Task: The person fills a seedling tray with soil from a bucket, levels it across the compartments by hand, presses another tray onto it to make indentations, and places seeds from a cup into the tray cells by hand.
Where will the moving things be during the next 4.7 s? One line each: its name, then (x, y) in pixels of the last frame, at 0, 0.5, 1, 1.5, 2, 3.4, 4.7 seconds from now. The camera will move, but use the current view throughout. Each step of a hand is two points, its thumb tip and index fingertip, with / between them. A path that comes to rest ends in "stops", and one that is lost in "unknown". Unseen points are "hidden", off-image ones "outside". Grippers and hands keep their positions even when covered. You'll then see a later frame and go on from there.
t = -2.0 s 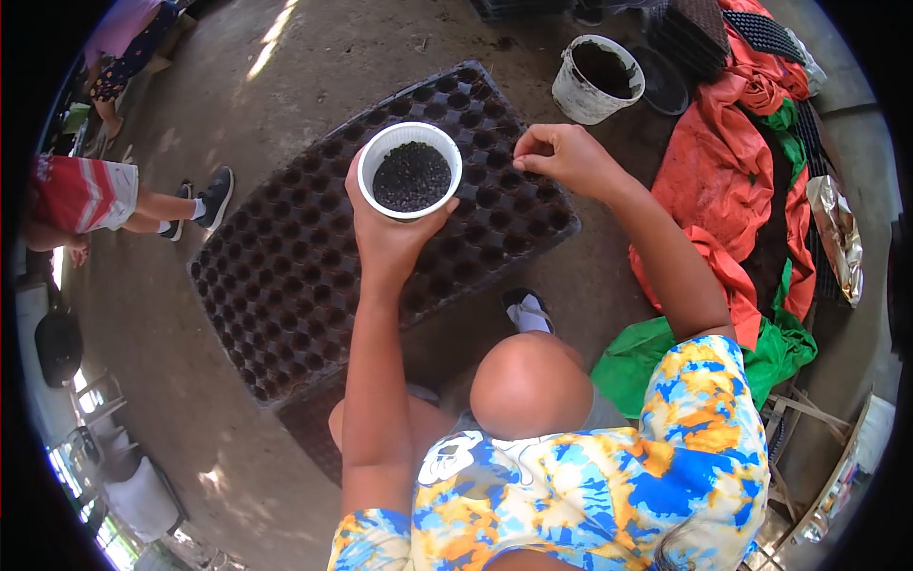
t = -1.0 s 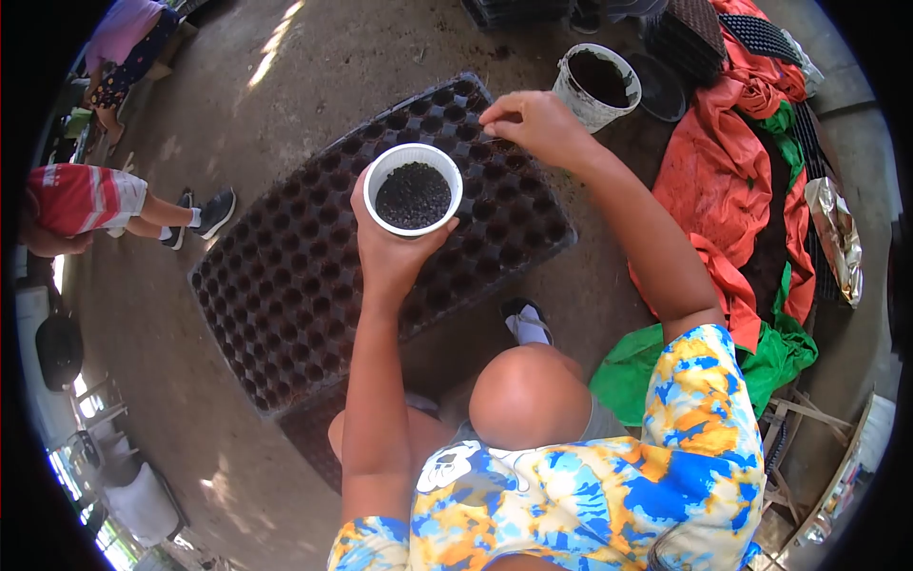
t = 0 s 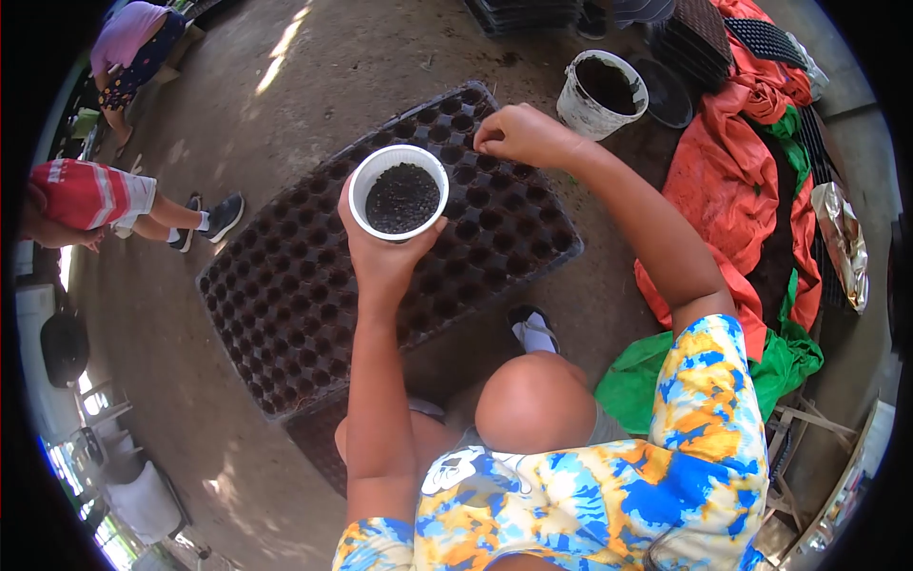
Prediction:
left hand: (445, 223)/(364, 169) (435, 223)/(351, 170) (458, 229)/(383, 171) (458, 229)/(380, 172) (437, 223)/(353, 171) stops
right hand: (484, 149)/(479, 143) (487, 160)/(484, 153) (456, 133)/(450, 125) (444, 139)/(440, 129) (483, 141)/(481, 134) (467, 109)/(457, 104) (452, 99)/(454, 96)

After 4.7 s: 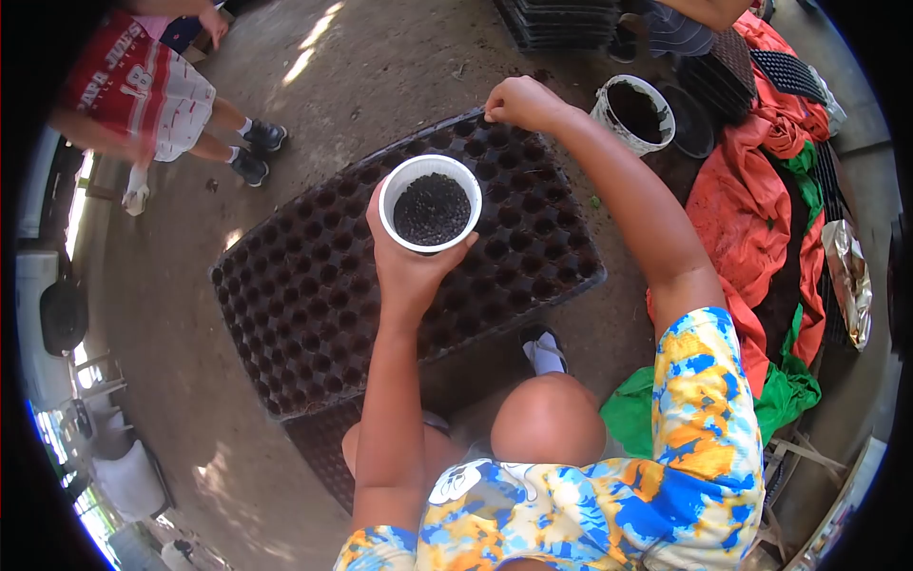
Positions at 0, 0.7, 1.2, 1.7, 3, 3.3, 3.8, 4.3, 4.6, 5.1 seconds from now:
white plastic cup of seeds: (429, 204) (446, 216) (400, 212) (408, 209) hidden (398, 205) (399, 206) (400, 204) (414, 207) (428, 208)
left hand: (476, 240)/(396, 179) (488, 249)/(412, 184) (448, 242)/(365, 188) (457, 241)/(373, 186) unknown
right hand: (490, 114)/(491, 111) (445, 151)/(439, 143) (462, 118)/(459, 112) (461, 115)/(455, 111) (477, 144)/(471, 136) (481, 145)/(474, 138) (485, 167)/(484, 157) (483, 171)/(487, 162) (476, 173)/(475, 163) (465, 181)/(462, 169)

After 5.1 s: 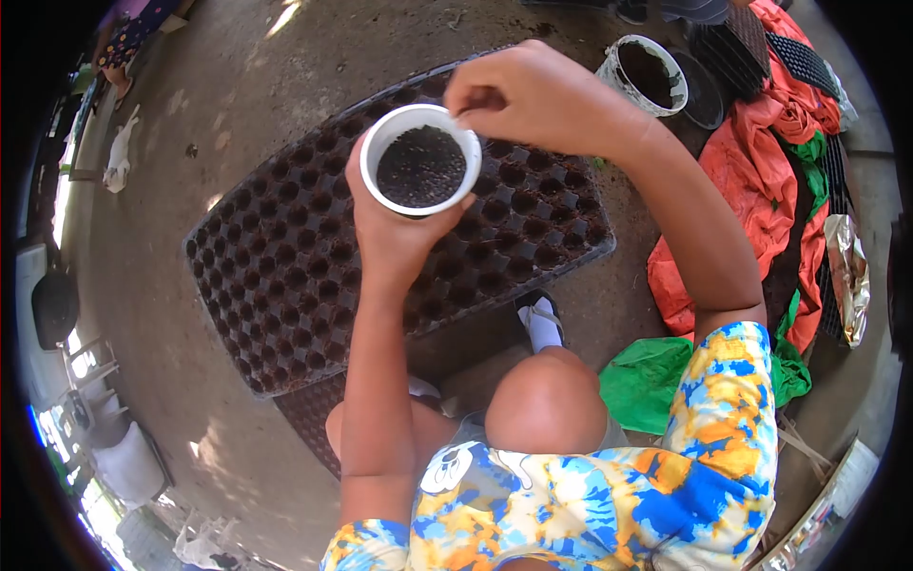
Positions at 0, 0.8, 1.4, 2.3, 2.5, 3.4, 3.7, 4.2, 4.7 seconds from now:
white plastic cup of seeds: (419, 160) (397, 154) (446, 183) (451, 166) (471, 178) (450, 164) (480, 184) (456, 170) (475, 182)
left hand: (472, 200)/(383, 129) (453, 190)/(357, 127) (504, 210)/(416, 128) (499, 209)/(415, 130) (521, 218)/(444, 131) (497, 210)/(417, 129) (528, 225)/(461, 136) (498, 213)/(417, 133) (520, 225)/(445, 137)
right hand: (466, 128)/(461, 114) (515, 153)/(509, 146) (458, 170)/(453, 166) (523, 161)/(505, 156) (474, 195)/(463, 190) (531, 198)/(521, 185) (492, 196)/(481, 187) (546, 197)/(541, 187) (502, 181)/(494, 171)

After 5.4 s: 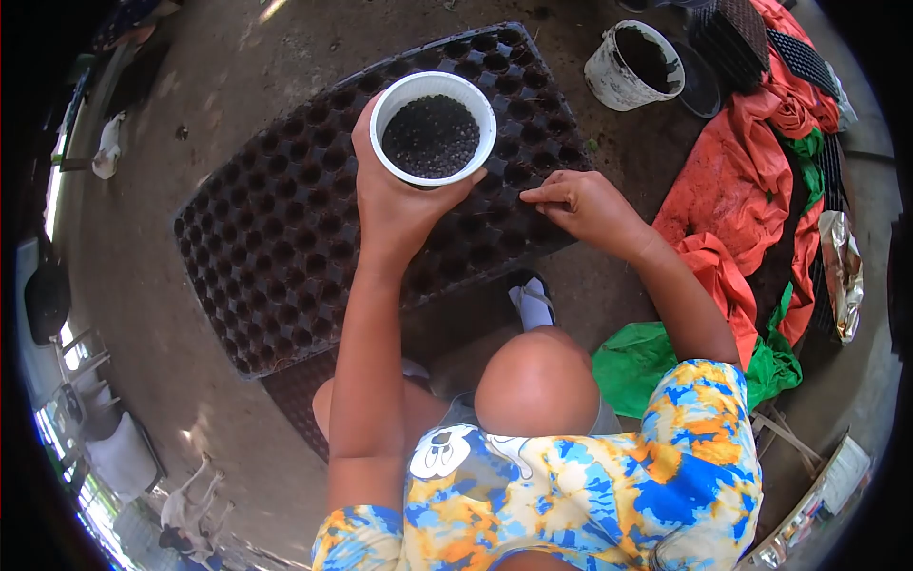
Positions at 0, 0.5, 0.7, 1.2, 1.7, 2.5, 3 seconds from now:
white plastic cup of seeds: (432, 130) (446, 136) (480, 158) (426, 134) (422, 129) (444, 152) (381, 127)
left hand: (481, 175)/(392, 94) (493, 184)/(409, 97) (524, 207)/(459, 113) (477, 180)/(387, 101) (473, 174)/(383, 97) (496, 191)/(423, 105) (437, 166)/(342, 101)
right hand: (545, 209)/(528, 198) (550, 196)/(540, 181) (496, 176)/(483, 166) (543, 214)/(538, 206) (527, 247)/(523, 233) (456, 162)/(448, 150) (510, 214)/(498, 204)

